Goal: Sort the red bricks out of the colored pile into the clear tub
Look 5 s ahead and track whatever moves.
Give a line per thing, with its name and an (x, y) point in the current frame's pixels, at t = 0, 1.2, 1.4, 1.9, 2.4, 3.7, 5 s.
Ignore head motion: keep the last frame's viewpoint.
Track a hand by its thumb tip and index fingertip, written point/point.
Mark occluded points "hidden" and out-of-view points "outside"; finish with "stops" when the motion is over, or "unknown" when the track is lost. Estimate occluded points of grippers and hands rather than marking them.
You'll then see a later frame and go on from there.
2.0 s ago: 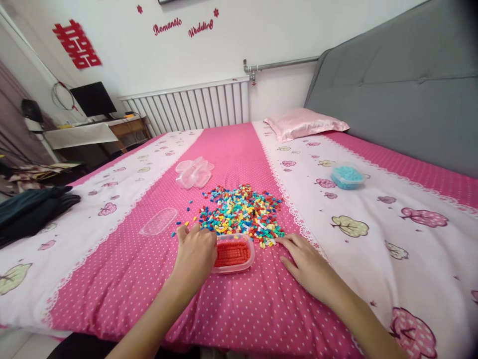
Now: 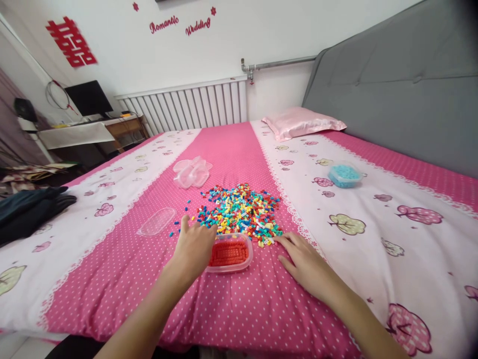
clear plastic tub of red bricks: (228, 253) (228, 253) (228, 253) (228, 253) (228, 253) (228, 253) (224, 267)
small red brick: hidden hidden hidden hidden (197, 210) (199, 249) (206, 254)
left hand: (203, 242)/(213, 237) (198, 219)/(200, 214) (198, 219)/(202, 214) (203, 209)/(200, 204) (196, 212)/(199, 210) (200, 251)/(205, 246) (204, 256)/(204, 251)
right hand: (284, 253)/(272, 241) (282, 248)/(272, 239) (281, 246)/(271, 240) (280, 246)/(270, 239) (280, 247)/(270, 239) (264, 247)/(259, 233) (232, 287)/(238, 254)

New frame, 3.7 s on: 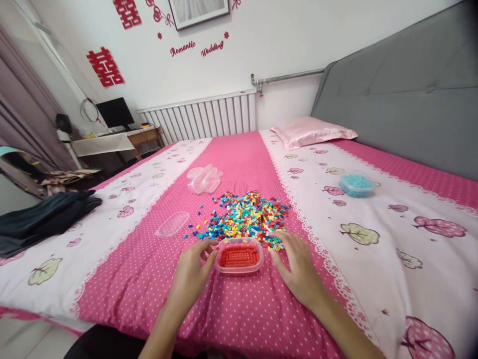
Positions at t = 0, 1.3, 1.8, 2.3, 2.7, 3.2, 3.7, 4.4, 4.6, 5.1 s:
clear plastic tub of red bricks: (239, 256) (236, 268) stops
left hand: (215, 250)/(219, 247) (218, 256)/(219, 251) (219, 252)/(221, 257) (217, 252)/(221, 252) (216, 249)/(220, 255) (215, 251)/(221, 251) (216, 250)/(219, 257) (213, 250)/(216, 257) (213, 249)/(217, 256) (212, 248)/(217, 253)
right hand: (275, 250)/(270, 236) (245, 286)/(250, 255) (245, 288)/(250, 254) (246, 287)/(249, 255) (245, 288)/(250, 256) (247, 288)/(249, 256) (246, 288)/(249, 255) (247, 288)/(249, 256) stops

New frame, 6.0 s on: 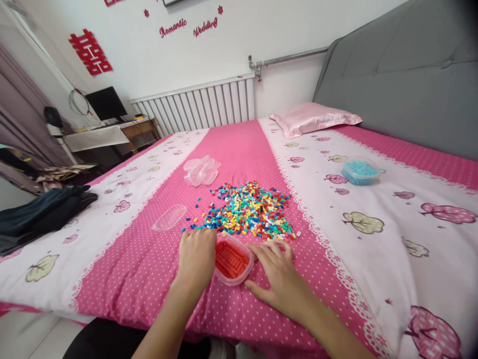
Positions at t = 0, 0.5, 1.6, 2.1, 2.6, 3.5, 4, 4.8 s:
small red brick: hidden hidden hidden (211, 198) (214, 238) hidden hidden hidden
left hand: (208, 241)/(212, 245) (210, 225)/(213, 227) (219, 191)/(217, 186) (210, 200)/(212, 200) (213, 237)/(214, 237) (210, 246)/(212, 250) (208, 244)/(211, 246) (207, 244)/(209, 249)
right hand: (248, 280)/(246, 249) (248, 280)/(245, 248) (244, 289)/(240, 243) stops

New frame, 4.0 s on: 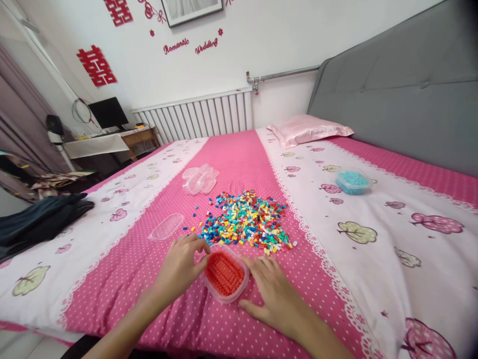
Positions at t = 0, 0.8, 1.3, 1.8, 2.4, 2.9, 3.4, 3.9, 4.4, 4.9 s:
left hand: (205, 255)/(209, 257) (204, 254)/(206, 259) (205, 255)/(206, 260) (205, 255)/(208, 259) (209, 254)/(209, 260) (208, 255)/(210, 259) (208, 256)/(209, 261) (214, 254)/(216, 256) (228, 259)/(226, 266) (223, 261)/(223, 260)

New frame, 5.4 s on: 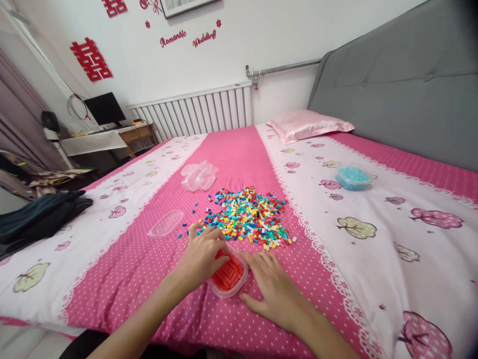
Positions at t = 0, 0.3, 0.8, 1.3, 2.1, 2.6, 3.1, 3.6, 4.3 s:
clear plastic tub of red bricks: (226, 271) (225, 270) (225, 269) (225, 269) (242, 264) (246, 264) (244, 267) stops
left hand: (227, 256)/(225, 258) (219, 249)/(219, 253) (222, 250)/(221, 256) (217, 251)/(222, 247) (228, 251)/(229, 246) (242, 291)/(226, 245) (245, 287)/(227, 247) (246, 291)/(229, 249) (246, 292)/(230, 250)
right hand: (244, 295)/(238, 255) (244, 294)/(238, 256) (245, 294)/(238, 255) (239, 301)/(239, 252) (256, 274)/(255, 238) (265, 255)/(256, 241) (240, 260)/(238, 260) stops

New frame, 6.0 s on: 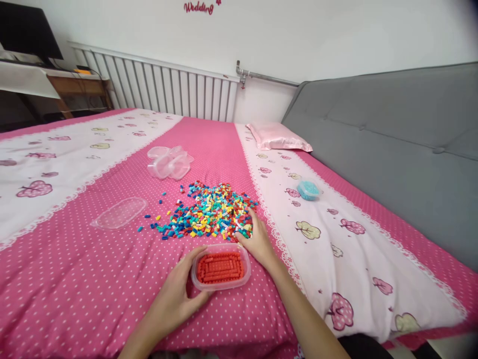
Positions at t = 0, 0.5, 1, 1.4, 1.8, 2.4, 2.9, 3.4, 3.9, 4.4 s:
small red brick: hidden hidden hidden hidden hidden hidden hidden (258, 230) (233, 237) hidden
right hand: (238, 232)/(249, 208) (239, 228)/(248, 207) (255, 227)/(254, 210) (257, 226)/(251, 215) (255, 226)/(249, 225) (252, 228)/(247, 226) (259, 231)/(252, 220) (261, 233)/(256, 230) (236, 236)/(236, 236) (224, 257)/(216, 264)

